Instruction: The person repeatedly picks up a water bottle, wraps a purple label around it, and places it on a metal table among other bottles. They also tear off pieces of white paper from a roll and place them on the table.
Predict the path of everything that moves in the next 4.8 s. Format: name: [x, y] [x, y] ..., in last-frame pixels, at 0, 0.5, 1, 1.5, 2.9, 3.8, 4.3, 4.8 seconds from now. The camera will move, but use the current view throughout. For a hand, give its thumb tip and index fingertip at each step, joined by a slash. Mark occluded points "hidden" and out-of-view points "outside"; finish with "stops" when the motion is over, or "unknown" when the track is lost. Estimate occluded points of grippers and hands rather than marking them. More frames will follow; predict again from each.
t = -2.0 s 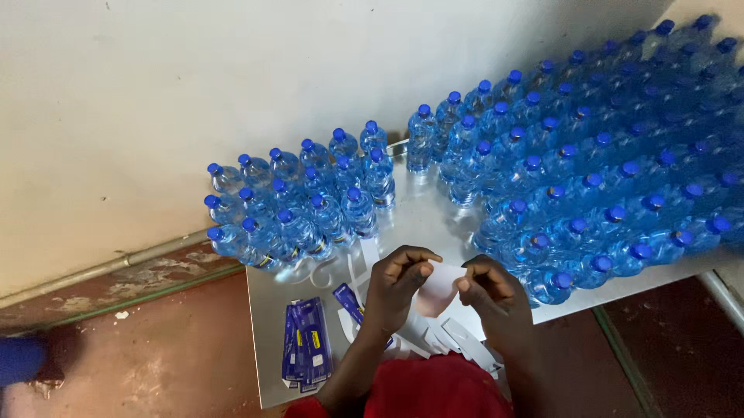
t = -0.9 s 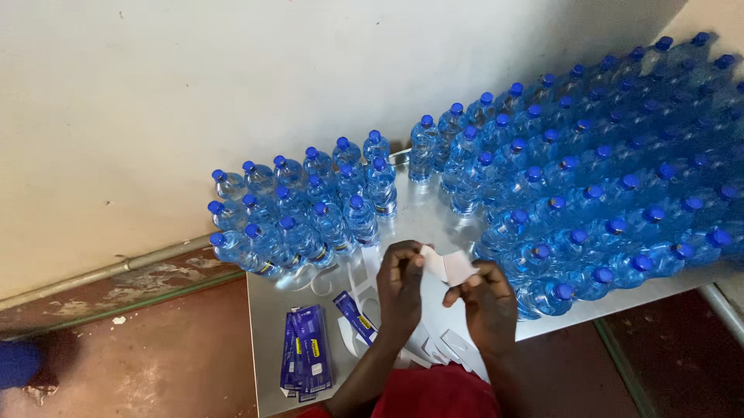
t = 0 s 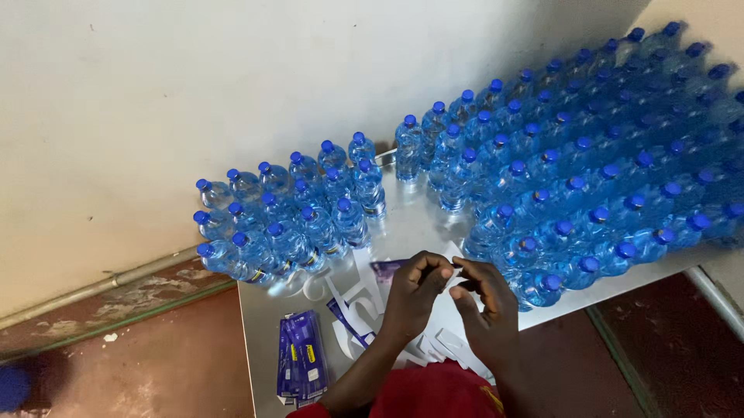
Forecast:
clear water bottle with blue cap: [487, 230] [487, 230] [487, 230] [487, 230] [487, 230] [422, 261] [415, 256] [415, 256]
purple bottle label: [418, 269] [443, 281] [389, 266] [368, 227] [483, 284] [440, 262] [408, 277] [412, 282]
white backing paper strip: hidden hidden [449, 294] [450, 328] hidden hidden hidden hidden
left hand: [451, 275]/[451, 280] [425, 277]/[434, 282] [336, 255]/[347, 256] [386, 258]/[393, 259] [492, 339]/[489, 311] [423, 248]/[422, 249] [392, 264]/[387, 273] [395, 264]/[392, 271]
right hand: [458, 292]/[457, 266] [483, 268]/[469, 267] [481, 277]/[471, 288] [486, 329]/[491, 320] [503, 316]/[498, 313] [459, 262]/[468, 272] [428, 277]/[432, 282] [437, 279]/[439, 285]

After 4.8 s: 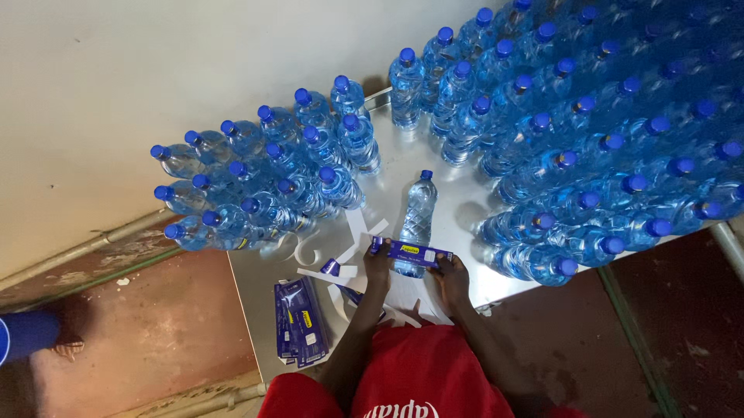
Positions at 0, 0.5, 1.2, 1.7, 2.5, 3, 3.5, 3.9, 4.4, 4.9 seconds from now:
clear water bottle with blue cap: [416, 223] [418, 221] [413, 230] [418, 230] [406, 210] [361, 175] stops
purple bottle label: [410, 252] [413, 251] [413, 259] [416, 259] [403, 235] [364, 193] [370, 190] stops
purple bottle label: hidden hidden hidden hidden hidden hidden hidden [334, 286] [355, 291] [406, 282]
left hand: [391, 232]/[388, 240] [398, 233]/[394, 241] [400, 253]/[405, 253] [402, 243]/[401, 249] [360, 249]/[367, 247] [329, 274]/[320, 264] [332, 269]/[324, 266] [316, 279]/[316, 265] [343, 259]/[348, 250] [395, 258]/[399, 259]
right hand: [437, 251]/[439, 256] [438, 250]/[440, 258] [437, 243]/[432, 241] [394, 215]/[406, 222] [391, 233]/[407, 186] [334, 185]/[359, 143] [359, 231]/[376, 203] [356, 259]/[361, 229] [364, 265]/[362, 254] [424, 272]/[416, 269]

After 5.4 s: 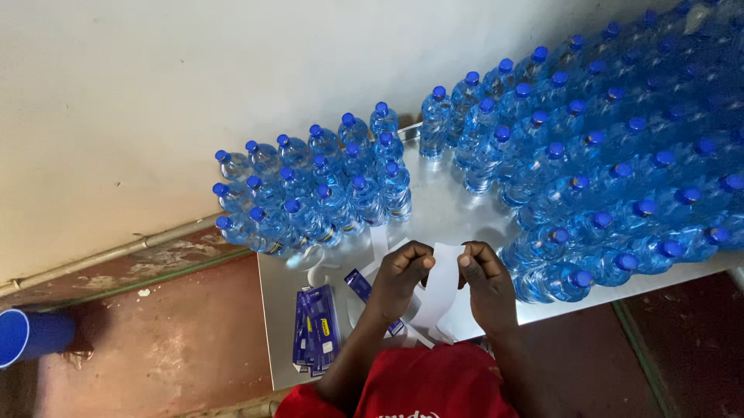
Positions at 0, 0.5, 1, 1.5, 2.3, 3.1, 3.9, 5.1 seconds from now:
purple bottle label: [439, 284] [442, 295] [444, 291] [436, 255] [433, 268] [407, 243] [440, 285] [508, 257]
left hand: [435, 261]/[436, 271] [435, 267]/[436, 278] [438, 260]/[443, 278] [434, 267]/[435, 272] [439, 280]/[440, 268] [437, 270]/[434, 248] [441, 270]/[443, 267] [467, 287]/[464, 298]
right hand: [465, 262]/[458, 268] [457, 269]/[452, 274] [452, 271]/[459, 275] [442, 277]/[445, 266] [451, 275]/[450, 282] [484, 283]/[482, 273] [453, 274]/[441, 274] [559, 267]/[552, 259]

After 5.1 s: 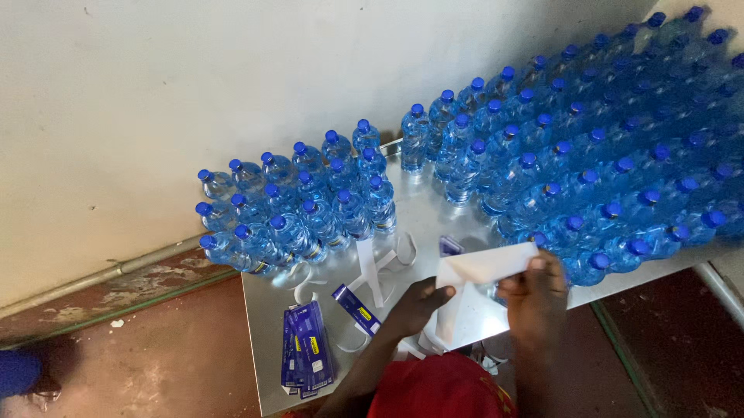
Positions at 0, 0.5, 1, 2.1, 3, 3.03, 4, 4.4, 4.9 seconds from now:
clear water bottle with blue cap: [523, 240] [523, 240] [523, 240] [523, 240] [435, 251] [435, 251] [437, 246] [436, 249] [431, 248]
purple bottle label: [491, 262] [533, 266] [459, 251] [515, 278] [464, 248] [461, 250] [434, 278] [433, 280] [428, 264]
left hand: [454, 294]/[452, 305] [492, 311]/[478, 270] [444, 255]/[453, 262] [491, 269]/[490, 269] [449, 244]/[431, 247] [448, 247]/[428, 245] [421, 255]/[416, 261] [423, 256]/[422, 262] [414, 251]/[414, 253]
right hand: [538, 269]/[532, 262] [529, 309]/[526, 291] [483, 297]/[497, 270] [562, 282]/[578, 273] [473, 254]/[481, 253] [470, 253]/[478, 253] [463, 266]/[460, 271] [459, 266]/[455, 270] [450, 249]/[437, 254]

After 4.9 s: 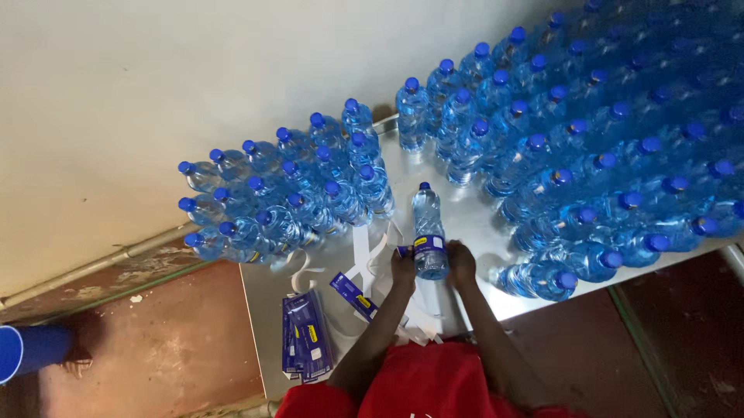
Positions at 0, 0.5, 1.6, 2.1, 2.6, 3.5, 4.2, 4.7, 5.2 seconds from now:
clear water bottle with blue cap: [429, 231] [425, 229] [405, 230] [339, 252] [251, 273] [245, 269] stops
purple bottle label: [428, 245] [422, 243] [404, 265] [356, 267] [321, 269] [264, 273] stops
purple bottle label: [357, 298] [357, 298] [357, 298] [357, 298] [357, 298] [365, 310] [371, 300] [378, 289] [378, 289]
purple bottle label: hidden hidden hidden hidden hidden hidden [403, 291] [445, 314] [460, 304]
left hand: [410, 235]/[411, 238] [407, 233]/[404, 244] [377, 206]/[392, 203] [331, 242]/[319, 250] [375, 292]/[367, 288] [379, 325]/[361, 311] [389, 310]/[378, 297] [427, 275]/[431, 275] [456, 282]/[461, 285]
right hand: [450, 232]/[435, 238] [434, 218]/[416, 244] [391, 250]/[390, 208] [328, 283]/[326, 243] [232, 292]/[231, 254] [353, 281]/[363, 269] [401, 278]/[421, 295] [458, 287]/[451, 283] [477, 284]/[473, 289]

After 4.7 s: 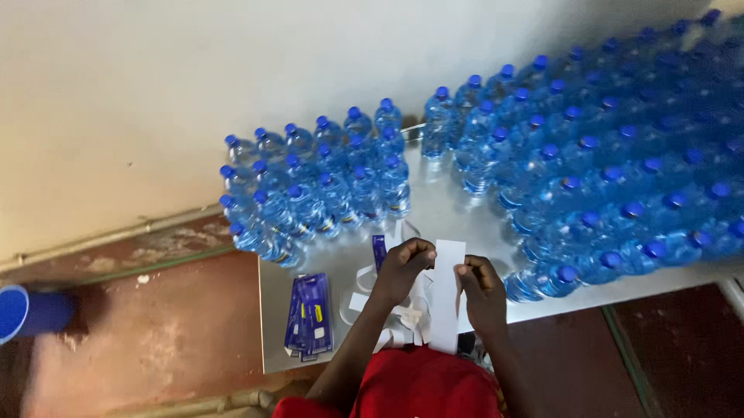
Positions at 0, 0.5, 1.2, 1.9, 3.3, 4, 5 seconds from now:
purple bottle label: [446, 294] [462, 279] [466, 256] [467, 259] [471, 266] [471, 246] [497, 249]
left hand: [434, 256]/[437, 259] [461, 255]/[465, 260] [470, 249]/[469, 257] [465, 248]/[466, 258] [466, 250]/[463, 256] [477, 248]/[469, 237] [503, 257]/[503, 264]
right hand: [461, 268]/[455, 267] [479, 264]/[475, 270] [483, 247]/[476, 247] [478, 252]/[471, 250] [493, 268]/[491, 272] [476, 257]/[474, 261] [518, 267]/[511, 268]

